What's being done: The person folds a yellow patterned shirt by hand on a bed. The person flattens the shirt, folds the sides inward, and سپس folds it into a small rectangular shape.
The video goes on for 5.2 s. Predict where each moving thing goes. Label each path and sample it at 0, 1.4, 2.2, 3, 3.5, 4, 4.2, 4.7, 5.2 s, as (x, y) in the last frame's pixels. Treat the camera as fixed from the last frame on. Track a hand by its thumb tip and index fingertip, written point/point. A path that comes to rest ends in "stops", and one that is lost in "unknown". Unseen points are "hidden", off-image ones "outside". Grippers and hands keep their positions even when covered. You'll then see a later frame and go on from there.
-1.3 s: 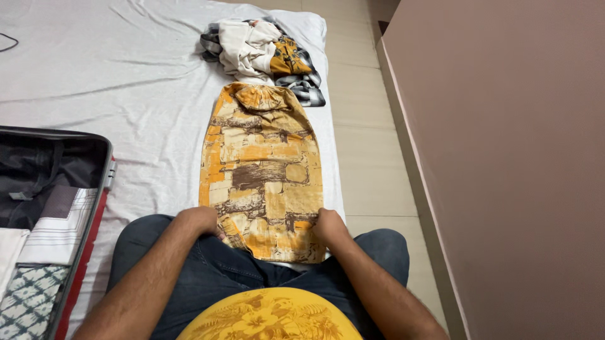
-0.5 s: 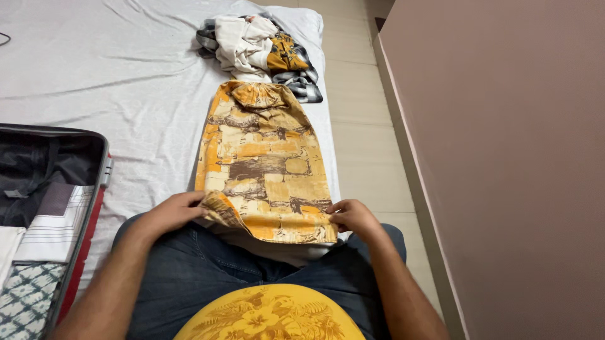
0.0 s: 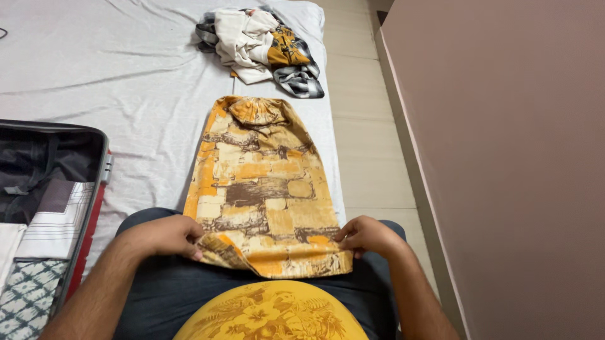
yellow and brown patterned cloth: (262, 189) (258, 197) (260, 199) (261, 203) (257, 200) (258, 198) (257, 199) (259, 201) (260, 191)
left hand: (199, 259)/(195, 251) (258, 181)/(259, 166) (246, 163)/(239, 144) (222, 182)/(211, 163) (205, 209)/(199, 192) (202, 201)/(191, 206) (203, 204)/(196, 190) (205, 196)/(202, 198) (197, 185)/(202, 178)
right hand: (340, 247)/(336, 241) (260, 190)/(262, 171) (268, 163)/(279, 145) (297, 177)/(308, 161) (305, 190)/(306, 183) (314, 190)/(323, 190) (313, 192)/(320, 197) (316, 187)/(323, 184) (327, 175)/(324, 169)

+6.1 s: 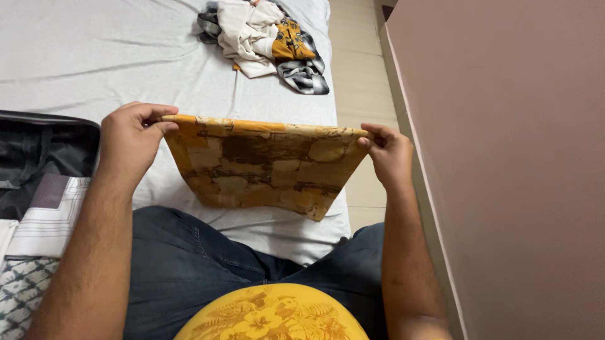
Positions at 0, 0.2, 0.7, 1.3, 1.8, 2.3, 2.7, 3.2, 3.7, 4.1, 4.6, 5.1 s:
yellow and brown patterned cloth: (266, 162) (266, 166) (259, 177) (262, 163) (266, 164) (268, 162) stops
left hand: (176, 125)/(175, 111) (172, 129)/(168, 121) (178, 120)/(174, 125) (203, 116)/(198, 113) (212, 175)/(200, 168) (227, 178)/(219, 188) (225, 181)/(224, 185) (234, 186)/(232, 192) (229, 170)/(234, 171) (223, 173)/(208, 166) (223, 193)/(228, 173) (220, 180)/(230, 171)
right hand: (359, 139)/(364, 124) (361, 145)/(365, 138) (357, 129)/(355, 133) (326, 128)/(329, 111) (316, 174)/(318, 161) (306, 177)/(321, 183) (305, 179)/(314, 192) (300, 184)/(306, 190) (308, 176)/(308, 173) (304, 189)/(299, 173) (305, 190)/(300, 176) (311, 177)/(305, 168)

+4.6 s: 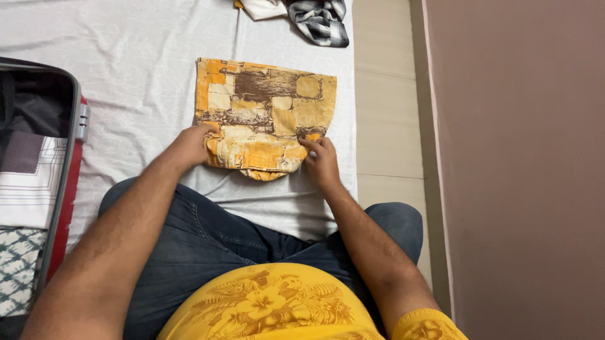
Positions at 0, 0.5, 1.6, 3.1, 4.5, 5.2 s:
yellow and brown patterned cloth: (266, 117) (267, 118) (270, 142) (276, 143) (273, 138) (271, 137)
left hand: (212, 152)/(218, 129) (207, 140)/(219, 130) (215, 144)/(203, 139) (242, 100)/(237, 93) (246, 88)/(234, 79) (245, 81)/(243, 77)
right hand: (307, 156)/(302, 140) (316, 144)/(310, 132) (322, 133)/(335, 120) (310, 103)/(316, 98) (299, 99)/(305, 97) (306, 86)/(306, 83)

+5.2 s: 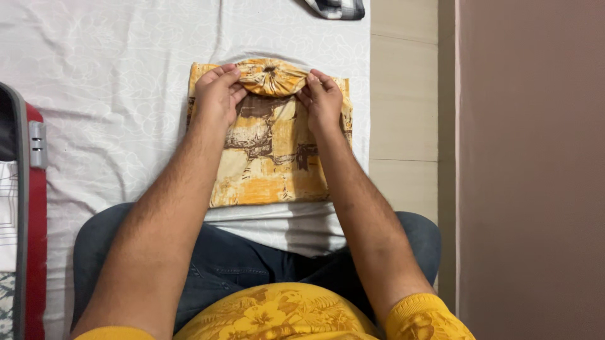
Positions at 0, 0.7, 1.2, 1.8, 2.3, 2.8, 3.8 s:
left hand: (238, 72)/(235, 67) (231, 82)/(223, 65) (275, 140)/(271, 112) (237, 132)/(219, 102) (198, 148)/(194, 122) (184, 185)/(179, 141) (191, 175)/(201, 168)
right hand: (310, 76)/(310, 72) (317, 80)/(318, 72) (276, 134)/(282, 106) (312, 138)/(331, 113) (319, 154)/(340, 130) (326, 185)/(337, 154) (330, 191)/(324, 184)

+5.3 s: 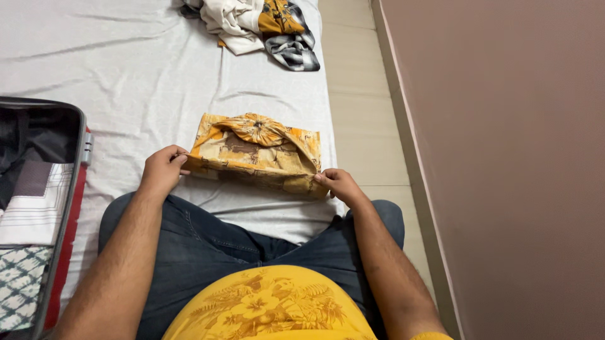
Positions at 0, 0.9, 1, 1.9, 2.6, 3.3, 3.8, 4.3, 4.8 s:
yellow and brown patterned cloth: (256, 156) (257, 143) (258, 141) (261, 135) (256, 122) (248, 130) (249, 152) (250, 161) (252, 162)
left hand: (186, 155)/(189, 153) (192, 128)/(192, 129) (195, 121)/(194, 122) (212, 122)/(209, 116) (199, 108)/(196, 105) (186, 160)/(186, 154) (181, 172)/(183, 169) (190, 180)/(192, 169) (227, 186)/(232, 177)
right hand: (316, 177)/(317, 184) (327, 152)/(327, 154) (328, 148)/(328, 150) (315, 140)/(325, 135) (326, 124)/(326, 120) (312, 158)/(309, 154) (315, 172)/(314, 168) (314, 177)/(310, 175) (275, 194)/(269, 171)

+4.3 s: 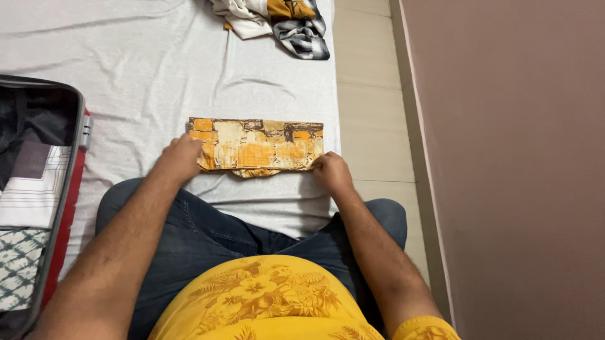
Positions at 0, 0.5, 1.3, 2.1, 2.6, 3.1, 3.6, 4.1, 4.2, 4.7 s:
yellow and brown patterned cloth: (256, 146) (259, 148) (263, 144) (264, 145) (265, 148) (266, 153) (260, 153) stops
left hand: (195, 163)/(198, 152) (232, 171)/(237, 163) (239, 169)/(247, 158) (262, 160)/(259, 139) (250, 151)/(232, 130) (227, 151)/(206, 129) (200, 164)/(189, 149) (186, 178)/(182, 176) (184, 177)/(181, 176) (195, 165)/(194, 163)
right hand: (319, 166)/(315, 164) (279, 181)/(274, 158) (283, 172)/(275, 158) (267, 156)/(270, 137) (286, 154)/(297, 134) (313, 156)/(329, 141) (319, 168)/(333, 153) (315, 179)/(331, 158) (317, 181)/(331, 161) (326, 166)/(330, 178)

